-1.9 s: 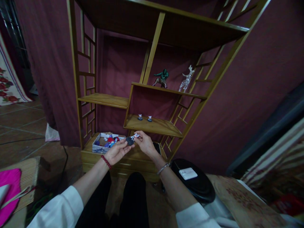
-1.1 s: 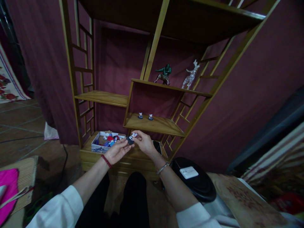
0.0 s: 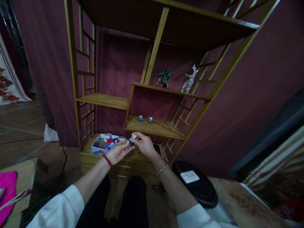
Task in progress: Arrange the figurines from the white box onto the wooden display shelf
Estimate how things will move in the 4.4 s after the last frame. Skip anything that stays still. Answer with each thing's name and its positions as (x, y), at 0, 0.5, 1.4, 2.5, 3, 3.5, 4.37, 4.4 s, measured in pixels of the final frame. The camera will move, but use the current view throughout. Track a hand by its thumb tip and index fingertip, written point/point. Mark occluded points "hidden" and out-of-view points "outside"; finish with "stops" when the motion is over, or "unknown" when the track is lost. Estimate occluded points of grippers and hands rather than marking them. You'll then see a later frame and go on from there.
small white cat figurine on a dark round base: (133, 139) (135, 138) (125, 140) (116, 169) (115, 171) stops
left hand: (130, 143)/(130, 142) (131, 142)/(133, 138) (122, 145)/(124, 140) (114, 171)/(116, 166) (112, 168)/(114, 169) stops
right hand: (133, 140)/(131, 135) (136, 138)/(135, 133) (127, 141)/(124, 135) (118, 172)/(115, 168) (118, 173)/(114, 169) (116, 170)/(111, 169) (115, 173)/(113, 170) (115, 173)/(113, 170)

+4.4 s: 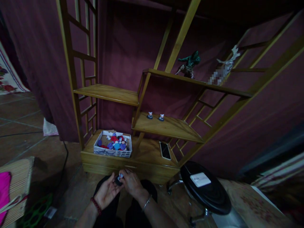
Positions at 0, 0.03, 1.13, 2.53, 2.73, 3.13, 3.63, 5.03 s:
left hand: (116, 174)/(120, 176) (116, 174)/(120, 176) (117, 175)/(119, 177) (115, 187)/(116, 184) (114, 185)/(115, 183) (113, 185)/(117, 180) (114, 184)/(117, 181) (113, 179)/(116, 182)
right hand: (121, 180)/(119, 177) (121, 180)/(119, 176) (121, 181)/(119, 176) (120, 183)/(120, 178) (121, 181)/(120, 176) (121, 180)/(119, 175) (120, 181)/(118, 174) (118, 184)/(115, 182)

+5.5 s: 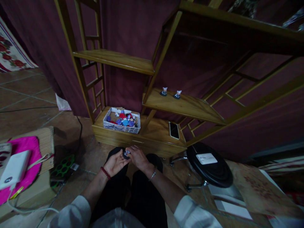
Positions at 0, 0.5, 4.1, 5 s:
left hand: (123, 151)/(126, 152) (123, 152)/(125, 153) (126, 154)/(131, 157) (125, 153)/(129, 156)

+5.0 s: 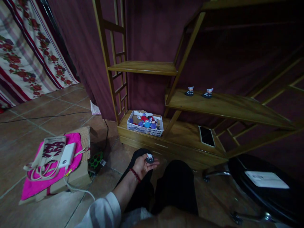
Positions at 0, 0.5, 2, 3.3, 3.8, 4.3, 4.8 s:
small white cat figurine on a dark round base: (150, 158) (152, 162) (176, 163) (200, 101) (196, 99) (194, 100) (192, 100)

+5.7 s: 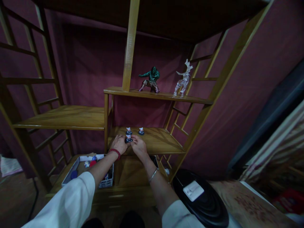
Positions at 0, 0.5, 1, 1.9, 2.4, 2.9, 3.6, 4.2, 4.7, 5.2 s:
small white cat figurine on a dark round base: (128, 139) (128, 138) (128, 139) (135, 138) (146, 137) (152, 132) (151, 131) stops
left hand: (130, 142)/(126, 139) (128, 143)/(127, 139) (128, 143)/(127, 139) (130, 145)/(133, 138) (137, 148)/(137, 142) unknown
right hand: (132, 142)/(130, 137) (129, 141)/(129, 138) (129, 140)/(129, 137) (135, 139)/(134, 138) (146, 137)/(145, 136) (153, 133)/(152, 132) (151, 131)/(151, 130) (151, 131)/(151, 130) (151, 131)/(151, 131) (154, 134)/(155, 130)

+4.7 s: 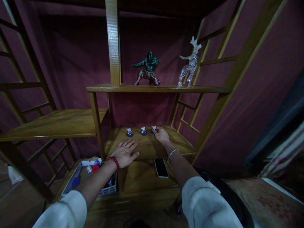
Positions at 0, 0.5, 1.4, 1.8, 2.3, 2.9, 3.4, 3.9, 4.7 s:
right hand: (154, 131)/(154, 130) (157, 133)/(159, 129) (149, 136)/(147, 132) (147, 135)/(146, 131) (141, 135)/(144, 130) (142, 135)/(145, 130) (146, 139)/(147, 136) (139, 151)/(138, 150) (114, 196)/(110, 195)

